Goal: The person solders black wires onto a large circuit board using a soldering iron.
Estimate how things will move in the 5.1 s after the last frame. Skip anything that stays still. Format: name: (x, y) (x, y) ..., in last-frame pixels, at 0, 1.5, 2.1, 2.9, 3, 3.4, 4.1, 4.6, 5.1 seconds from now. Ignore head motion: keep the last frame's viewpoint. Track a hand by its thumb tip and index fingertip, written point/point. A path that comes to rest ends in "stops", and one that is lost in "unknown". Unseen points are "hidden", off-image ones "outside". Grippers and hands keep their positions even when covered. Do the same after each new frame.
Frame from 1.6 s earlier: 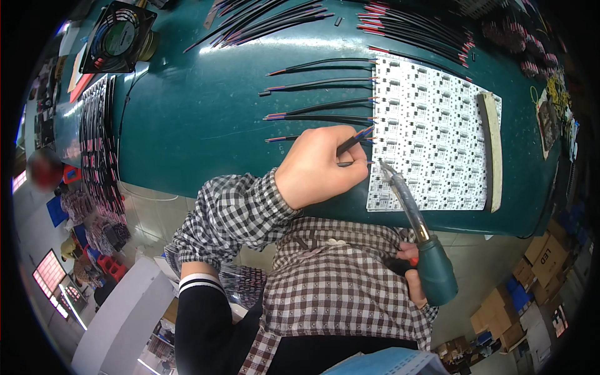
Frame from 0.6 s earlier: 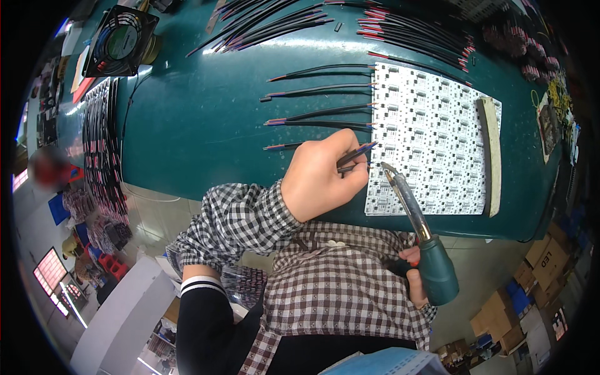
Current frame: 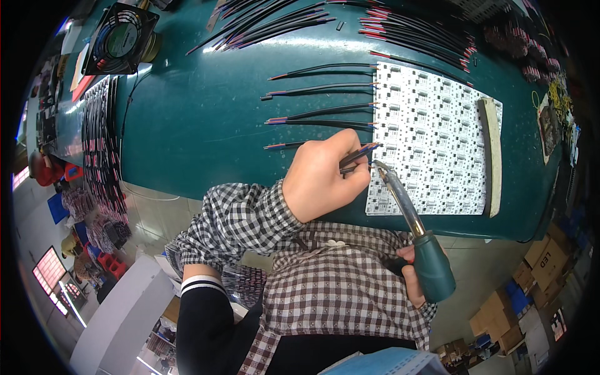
green-handled soldering iron: (423, 241) (443, 250) (429, 251) (421, 248) (421, 248) (420, 248) (427, 248) (423, 247) (421, 247)
bunch of black wires with blue and red tips: (353, 157) (341, 149) (345, 162) (347, 163) (347, 163) (348, 164) (349, 168) (352, 168) (354, 167)
left hand: (361, 167)/(352, 163) (338, 155)/(344, 144) (357, 179)/(346, 173) (358, 179)/(345, 177) (358, 179)/(345, 176) (358, 178)/(346, 177) (361, 178)/(347, 177) stops
right hand: (395, 268)/(410, 243) (413, 278)/(426, 246) (400, 280)/(410, 259) (394, 274)/(407, 250) (393, 273)/(406, 250) (393, 273)/(407, 251) (398, 277)/(407, 255) stops

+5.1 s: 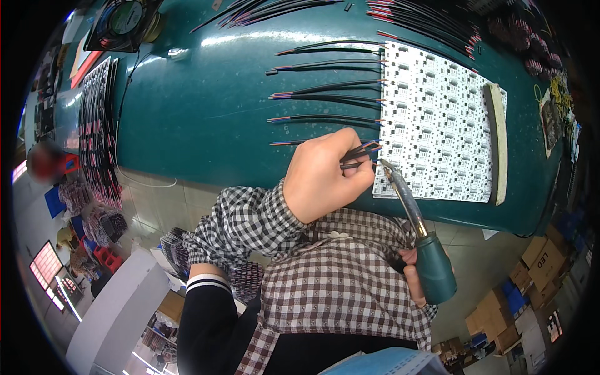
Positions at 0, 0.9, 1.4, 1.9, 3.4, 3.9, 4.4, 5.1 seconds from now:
green-handled soldering iron: (425, 240) (447, 244) (431, 248) (425, 247) (433, 245) (427, 244) stops
bunch of black wires with blue and red tips: (355, 153) (352, 157) (347, 157) (349, 159) (351, 166) stops
left hand: (364, 162)/(352, 161) (345, 163)/(359, 153) (359, 175)/(351, 172) (359, 178)/(350, 175) (363, 176)/(352, 173) (361, 173)/(351, 172) (362, 175)/(350, 174) (362, 171)/(352, 169)
right hand: (399, 267)/(407, 250) (419, 272)/(433, 238) (402, 276)/(411, 255) (399, 273)/(406, 255) (405, 273)/(414, 252) (402, 272)/(412, 251) (399, 269)/(408, 252) (396, 269)/(411, 250)

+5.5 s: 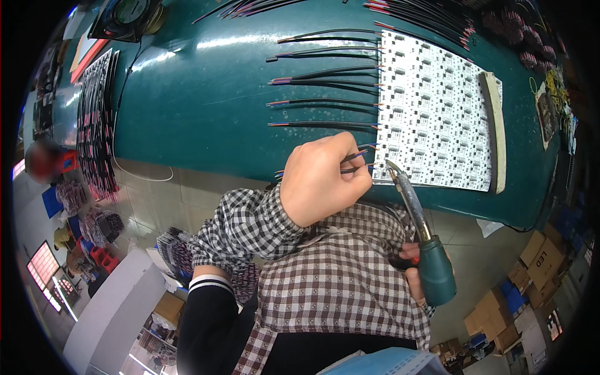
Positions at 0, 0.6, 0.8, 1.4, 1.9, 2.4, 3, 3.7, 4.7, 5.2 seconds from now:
green-handled soldering iron: (429, 242) (468, 223) (485, 213) (507, 215) (510, 211) (513, 210) (516, 207) (514, 203) (501, 179) (470, 180)
bunch of black wires with red and white tips: hidden hidden hidden (447, 2) outside outside outside outside (362, 57) (365, 51)
left hand: (358, 166)/(347, 163) (275, 101)/(292, 107) (256, 20)/(257, 21) (429, 15)/(439, 8) outside outside unknown
right hand: (399, 272)/(416, 247) (451, 257)/(453, 221) (473, 249)/(470, 210) (497, 249)/(491, 211) (501, 247)/(491, 208) (504, 248)/(492, 207) (507, 245)/(499, 205) (506, 244)/(496, 203) (493, 217)/(473, 187) (441, 221)/(454, 189)

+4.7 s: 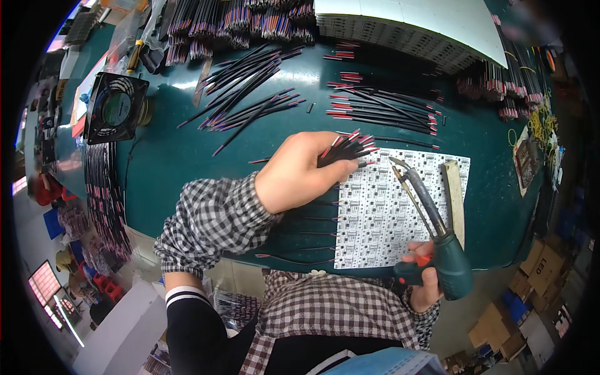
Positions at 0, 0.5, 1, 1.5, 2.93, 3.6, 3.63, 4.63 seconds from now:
green-handled soldering iron: (443, 239) (423, 234) (420, 233) (418, 231) (420, 228) (418, 228) (418, 228) (425, 225)
left hand: (355, 170)/(345, 167) (348, 157)/(335, 155) (349, 159)/(333, 154) stops
right hand: (429, 270)/(423, 242) (396, 266)/(410, 241) (393, 267)/(407, 243) (391, 265)/(404, 247) (394, 263)/(406, 241) (394, 263)/(404, 245) (393, 263)/(403, 245) (408, 257)/(405, 242)

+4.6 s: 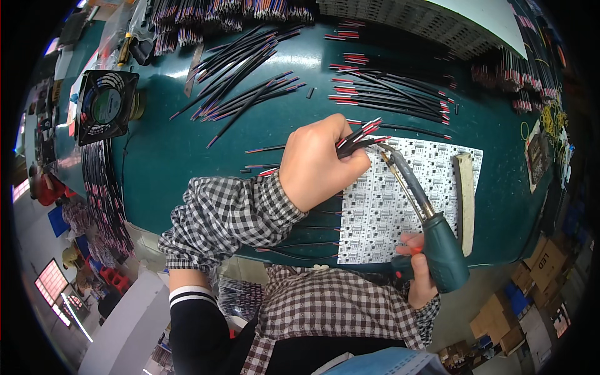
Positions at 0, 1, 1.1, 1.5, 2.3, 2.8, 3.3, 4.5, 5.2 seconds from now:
green-handled soldering iron: (434, 221) (427, 218) (433, 222) (445, 227) (435, 238) (424, 237) (422, 235) (424, 234) (430, 235)
bunch of black wires with red and white tips: (349, 143) (348, 139) (347, 139) (347, 132) (335, 151) (333, 152) (333, 152) (336, 159) (337, 158)
left hand: (357, 150)/(340, 146) (356, 148)/(340, 145) (356, 148)/(340, 144) (354, 145)/(343, 143) (346, 168)/(336, 158) (345, 171)/(336, 158) (343, 170)/(335, 160) (347, 166)/(337, 160) (347, 165)/(336, 160)
right hand: (415, 255)/(412, 238) (398, 256)/(410, 239) (398, 257)/(411, 236) (423, 260)/(419, 239) (417, 272)/(413, 244) (407, 269)/(404, 255) (400, 267)/(403, 255) (407, 266)/(405, 249) (411, 267)/(408, 245)

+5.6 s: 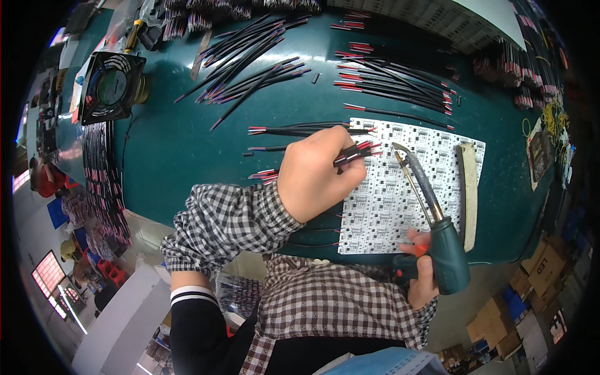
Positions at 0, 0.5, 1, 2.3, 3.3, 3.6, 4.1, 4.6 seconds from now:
green-handled soldering iron: (441, 224) (439, 224) (434, 224) (433, 225) (437, 238) (436, 239) (433, 241) (426, 242)
left hand: (354, 158)/(344, 154) (351, 159)/(340, 152) (355, 164)/(345, 150) (355, 159)/(342, 150) (352, 175)/(344, 161) (351, 174)/(343, 160) (353, 171)/(345, 165) (351, 166)/(341, 163)
right hand: (422, 257)/(418, 235) (420, 258)/(414, 240) (414, 257)/(411, 241) (415, 255)/(410, 239) (418, 270)/(415, 242) (416, 271)/(413, 241) (415, 272)/(410, 247) (398, 274)/(412, 244)

